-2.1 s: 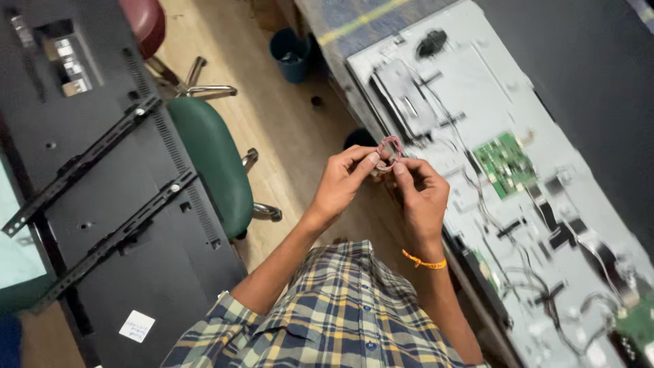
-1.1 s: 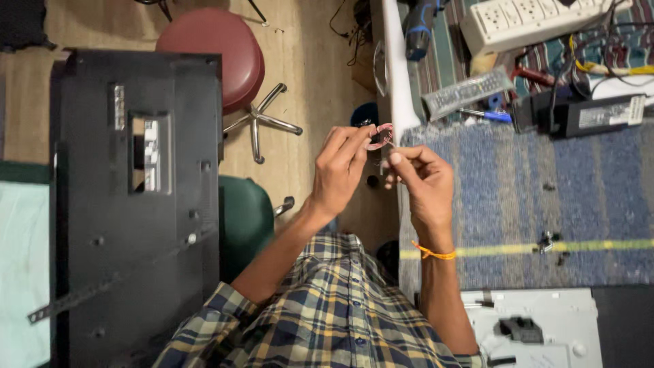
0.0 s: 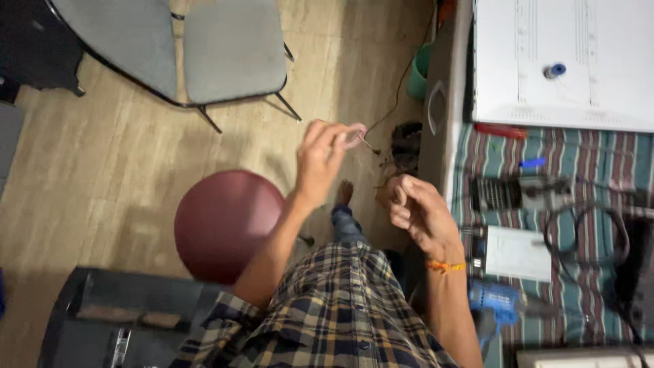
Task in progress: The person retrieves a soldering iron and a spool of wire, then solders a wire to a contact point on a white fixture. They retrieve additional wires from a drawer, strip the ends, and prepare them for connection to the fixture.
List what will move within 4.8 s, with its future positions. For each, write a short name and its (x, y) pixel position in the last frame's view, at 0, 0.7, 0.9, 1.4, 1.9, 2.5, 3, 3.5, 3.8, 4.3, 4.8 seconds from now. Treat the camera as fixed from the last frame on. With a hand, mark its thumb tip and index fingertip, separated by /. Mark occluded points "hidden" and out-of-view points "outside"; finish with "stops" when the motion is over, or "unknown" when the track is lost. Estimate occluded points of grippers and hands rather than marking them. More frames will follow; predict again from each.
coil of thin red and white wire: (353, 136) (453, 38) (467, 25) outside outside outside outside (462, 0) (487, 24) (563, 56) (567, 71)
left hand: (341, 136)/(348, 127) (453, 28)/(457, 38) (467, 7)/(472, 15) outside outside outside outside outside (499, 18)/(519, 20) (571, 53)/(572, 58) (574, 61)/(578, 65)
right hand: (407, 179)/(406, 198) (464, 36)/(459, 40) (473, 39)/(470, 47) (466, 3)/(465, 7) (460, 20)/(439, 34) outside outside (467, 4)/(466, 12) (479, 38)/(472, 42) (534, 107)/(537, 114) (556, 77)/(555, 87)

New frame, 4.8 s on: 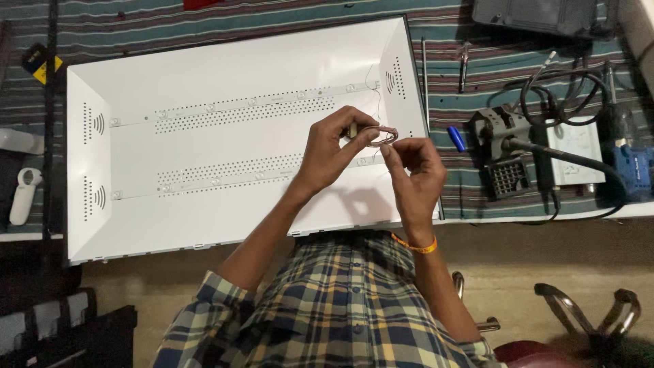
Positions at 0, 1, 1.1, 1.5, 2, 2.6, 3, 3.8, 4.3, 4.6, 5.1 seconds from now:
coil of thin red and white wire: (380, 136) (376, 179) (376, 189) (373, 159) (378, 149) (371, 155) (346, 128) (379, 157) (374, 188) (369, 193) (360, 170)
left hand: (374, 135)/(374, 127) (372, 171)/(375, 167) (367, 178)/(375, 177) (370, 160)/(366, 153) (369, 147)/(364, 139) (356, 152)/(361, 140) (338, 128)/(336, 121) (372, 165)/(370, 155) (367, 182)/(370, 175) (368, 190)/(364, 178) (353, 169)/(351, 162)
right hand: (387, 145)/(394, 143) (389, 186)/(386, 183) (390, 193)/(392, 190) (391, 161)/(395, 161) (384, 164)/(384, 168) (402, 169)/(382, 181) (377, 191)/(377, 217) (378, 162)/(384, 159) (386, 179)/(377, 170) (381, 189)/(378, 187) (382, 189)/(393, 200)

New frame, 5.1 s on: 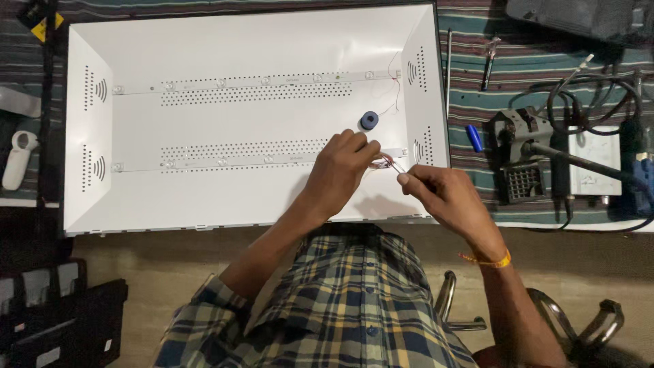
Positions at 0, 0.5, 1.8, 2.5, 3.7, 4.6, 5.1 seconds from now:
coil of thin red and white wire: (381, 162) (364, 127) (402, 183) (359, 133) (390, 66) (378, 41) (391, 65)
left hand: (375, 160)/(374, 152) (358, 122)/(360, 121) (388, 191)/(399, 182) (369, 119)/(368, 122) (387, 67)/(392, 60) (393, 36)/(384, 39) (403, 60)/(390, 55)
right hand: (402, 183)/(412, 196) (386, 192)/(390, 198) (398, 194)/(403, 191) (454, 170)/(443, 179) (407, 152)/(402, 155) (423, 143)/(419, 147) (397, 159)/(398, 159)

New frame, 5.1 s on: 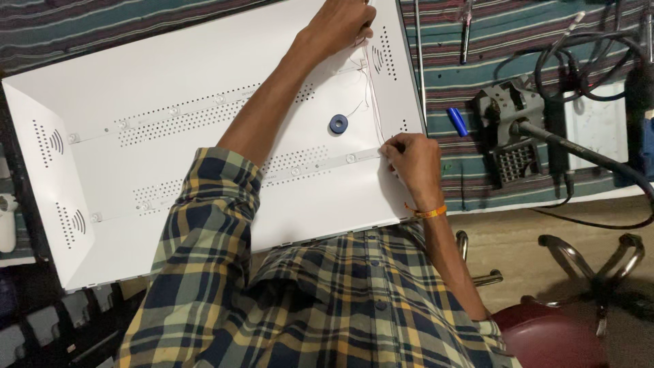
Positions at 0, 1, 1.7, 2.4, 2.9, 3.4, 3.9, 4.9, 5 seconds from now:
coil of thin red and white wire: (363, 43) (350, 264) (376, 304) (346, 306) (267, 297) (287, 288) (267, 306) (251, 302) (245, 301)
wooden drawer with grey front and metal handle: hidden hidden (361, 211) (361, 211) (361, 211) (360, 198) (358, 259) outside outside
left hand: (376, 33)/(361, 29) (350, 269)/(350, 260) (373, 304)/(381, 296) (337, 310)/(341, 304) (315, 281)/(315, 279) (283, 283)/(285, 283) (271, 288)/(272, 289) (252, 307)/(253, 306) (245, 305)/(246, 305)
right hand: (385, 147)/(387, 146) (472, 222)/(470, 213) (383, 315)/(384, 307) (350, 323)/(357, 298) (330, 270)/(331, 269) (362, 199)/(369, 197) (359, 243)/(368, 243) (309, 241)/(338, 210) (316, 236)/(336, 213)

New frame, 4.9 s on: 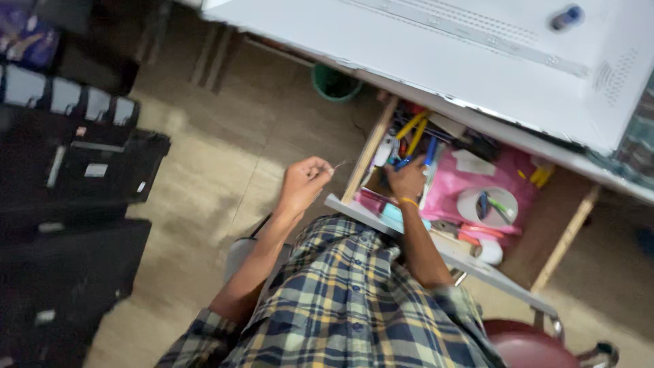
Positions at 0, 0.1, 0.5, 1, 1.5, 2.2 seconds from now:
coil of thin red and white wire: (333, 169) (331, 162) (339, 147) (356, 148) (349, 156) (316, 171)
blue-handled wire cutters: (405, 163) (415, 161) (385, 179) (370, 181) (364, 182) (380, 185)
left hand: (331, 173)/(332, 174) (329, 167)/(330, 167) (335, 151)/(336, 152) (351, 151)/(351, 151) (342, 159)/(342, 155) (331, 122)/(329, 127)
right hand: (384, 165)/(430, 153) (398, 162)/(426, 154) (377, 190)/(375, 154) (369, 196)/(363, 157) (362, 192)/(360, 167) (371, 189)/(376, 171)

